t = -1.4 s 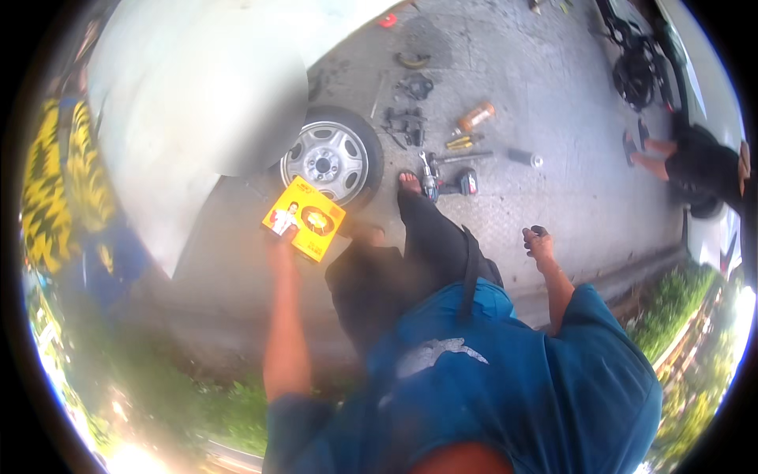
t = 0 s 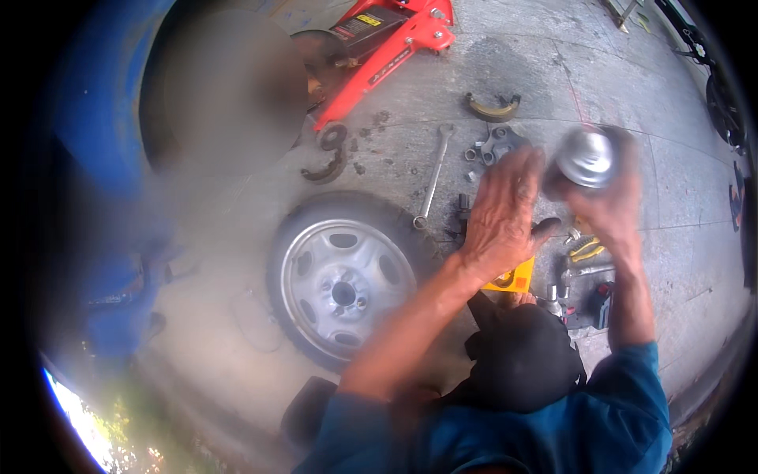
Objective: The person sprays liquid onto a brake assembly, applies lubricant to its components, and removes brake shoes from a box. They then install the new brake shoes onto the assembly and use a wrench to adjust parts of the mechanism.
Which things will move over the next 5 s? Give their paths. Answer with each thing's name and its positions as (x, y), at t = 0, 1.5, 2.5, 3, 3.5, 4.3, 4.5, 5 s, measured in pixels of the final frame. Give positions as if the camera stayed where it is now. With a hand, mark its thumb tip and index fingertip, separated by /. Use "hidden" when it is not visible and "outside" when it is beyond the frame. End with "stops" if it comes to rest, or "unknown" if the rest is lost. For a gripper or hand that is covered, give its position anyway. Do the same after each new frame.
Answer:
blue aerosol spray can: (584, 161) (306, 104) (304, 106) (303, 104) (303, 105) (251, 177) stops
left hand: (551, 224)/(536, 151) (332, 78)/(329, 34) (325, 78)/(323, 34) (325, 79)/(322, 33) (324, 80)/(320, 33) (262, 143)/(237, 101) (266, 140)/(237, 101) (269, 133)/(238, 94)
right hand: (567, 178)/(599, 130) (467, 244)/(471, 222) (465, 241)/(470, 222) (465, 241)/(470, 222) (464, 242)/(469, 222) (465, 241)/(468, 222) (460, 232)/(463, 210) (312, 147)/(314, 111)

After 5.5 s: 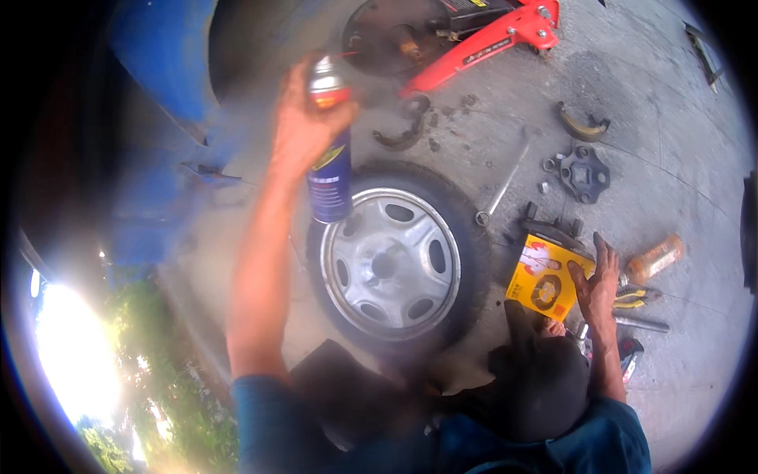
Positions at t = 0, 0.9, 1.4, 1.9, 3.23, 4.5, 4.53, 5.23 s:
blue aerosol spray can: (329, 145) hidden hidden (303, 366) stops
amber oil bottle with nozzle: (654, 258) (654, 258) (639, 193) (313, 148) (299, 110) (365, 41) (368, 39) (372, 54)
left hand: (349, 107)/(315, 57) (282, 310)/(269, 309) (274, 338)/(256, 335) (330, 179)/(299, 147) (275, 138)/(275, 110) (346, 39)/(360, 21) (348, 37)/(362, 20) (347, 69)/(353, 40)
right hand: (577, 261)/(599, 233) (647, 289)/(659, 261) (636, 219)/(650, 178) (353, 123)/(366, 103) (367, 96)/(375, 60) (433, 61)/(439, 32) (433, 61)/(438, 31) (459, 35)/(438, 50)

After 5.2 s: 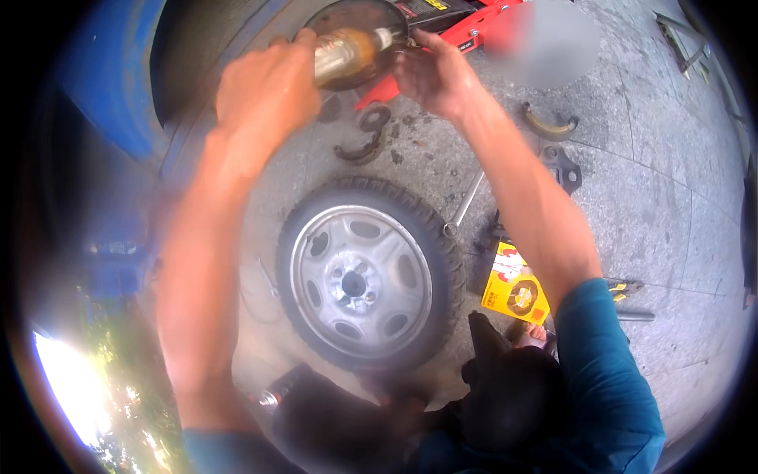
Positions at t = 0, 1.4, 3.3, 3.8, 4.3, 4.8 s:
amber oil bottle with nozzle: (326, 59) (669, 275) (654, 231) (651, 227) (623, 237) (674, 257)
left hand: (300, 77)/(307, 45) (249, 185)/(246, 185) (414, 277)/(402, 258) (362, 266)/(352, 242) (322, 262)/(320, 244) (372, 271)/(375, 257)
right hand: (422, 35)/(400, 52) (674, 272)/(688, 271) (653, 226)/(669, 219) (659, 217)/(677, 210) (638, 225)/(663, 217) (676, 248)/(692, 262)

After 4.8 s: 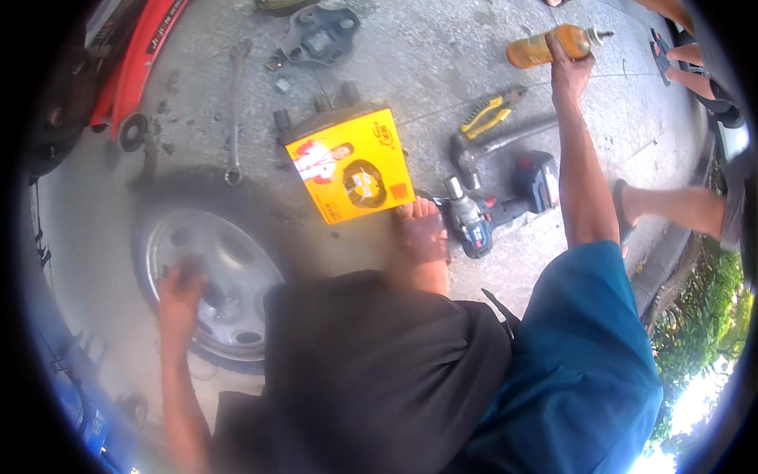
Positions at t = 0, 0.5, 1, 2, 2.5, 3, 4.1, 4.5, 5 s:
yellow brake shoe box: (349, 166) (351, 166) (317, 150) (340, 109) (355, 105) (295, 125) (327, 165) (299, 164) (303, 156)
left hand: (202, 275)/(199, 259) (333, 181)/(319, 170) (298, 169)/(264, 128) (304, 134)/(283, 130) (319, 116)/(289, 126) (311, 159)/(276, 128) (335, 173)/(293, 134) (267, 163)/(239, 129) (290, 186)/(279, 144)
right hand: (545, 31)/(578, 44) (387, 154)/(398, 135) (355, 152)/(362, 103) (414, 53)/(388, 69) (408, 38)/(404, 45) (329, 73)/(342, 74) (368, 147)/(366, 81) (330, 132)/(341, 99) (338, 162)/(340, 97)

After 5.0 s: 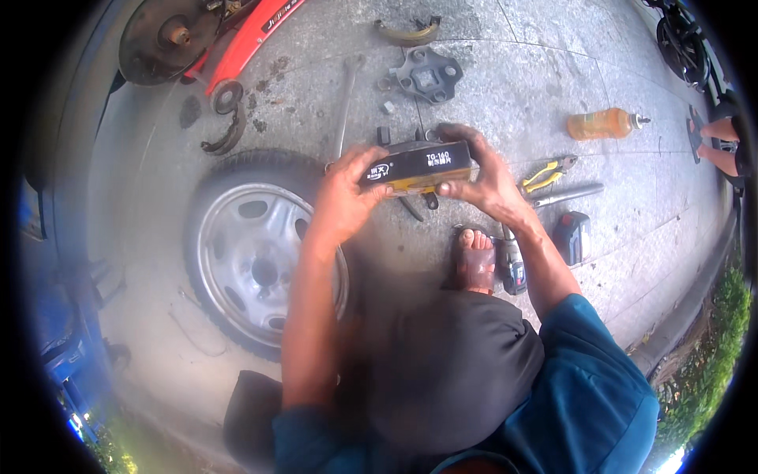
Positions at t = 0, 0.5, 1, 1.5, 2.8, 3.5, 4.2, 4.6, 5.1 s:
yellow brake shoe box: (415, 169) (374, 196) (360, 210) (365, 206) (362, 208) (356, 209) (382, 203) (357, 193) (334, 186)
left hand: (387, 191)/(388, 154) (349, 167)/(338, 152) (349, 205)/(326, 167) (346, 208)/(322, 172) (329, 200)/(330, 184) (356, 235)/(332, 219) (371, 227)/(351, 210) (350, 234)/(333, 216) (348, 221)/(330, 198)
right hand: (439, 182)/(448, 132) (403, 261)/(387, 183) (372, 246)/(348, 156) (350, 223)/(369, 169) (393, 201)/(380, 168) (366, 208)/(365, 172) (414, 166)/(413, 166) (389, 142)/(393, 141) (354, 115)/(356, 105)

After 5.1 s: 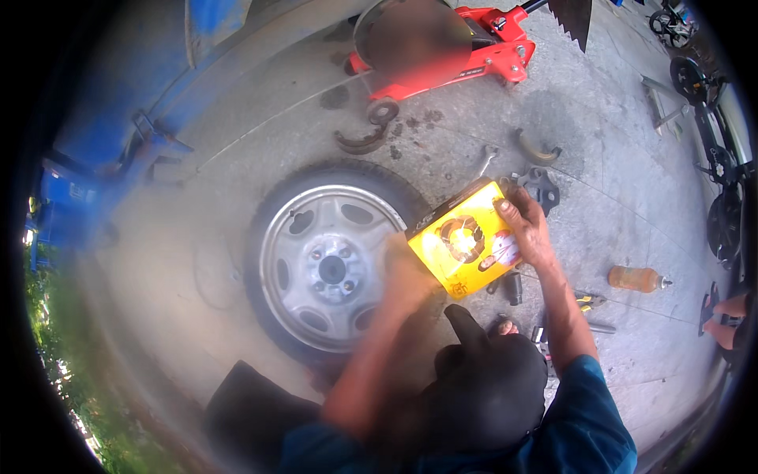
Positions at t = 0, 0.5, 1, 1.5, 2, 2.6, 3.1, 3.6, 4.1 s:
yellow brake shoe box: (467, 239) (474, 235) (472, 219) (472, 222) (558, 177) (593, 209) stops
ring of new brake shoes: hidden (452, 296) (463, 285) (478, 283) (481, 257) (469, 235) (426, 180) (393, 172) (420, 80)
left hand: (451, 269)/(439, 245) (470, 262)/(462, 243) (456, 258)/(462, 254) (469, 261)/(474, 263) (466, 280)/(462, 282) (446, 250)/(441, 251) (394, 184)/(391, 190) (352, 179)/(367, 175) (377, 60)/(369, 53)
right hand: (504, 200)/(499, 193) (486, 191)/(490, 182) (523, 185)/(524, 176) (521, 191)/(502, 191) (600, 184)/(581, 175) (515, 201)/(503, 210) (480, 176)/(473, 172) (431, 163)/(449, 156) (466, 86)/(466, 79)

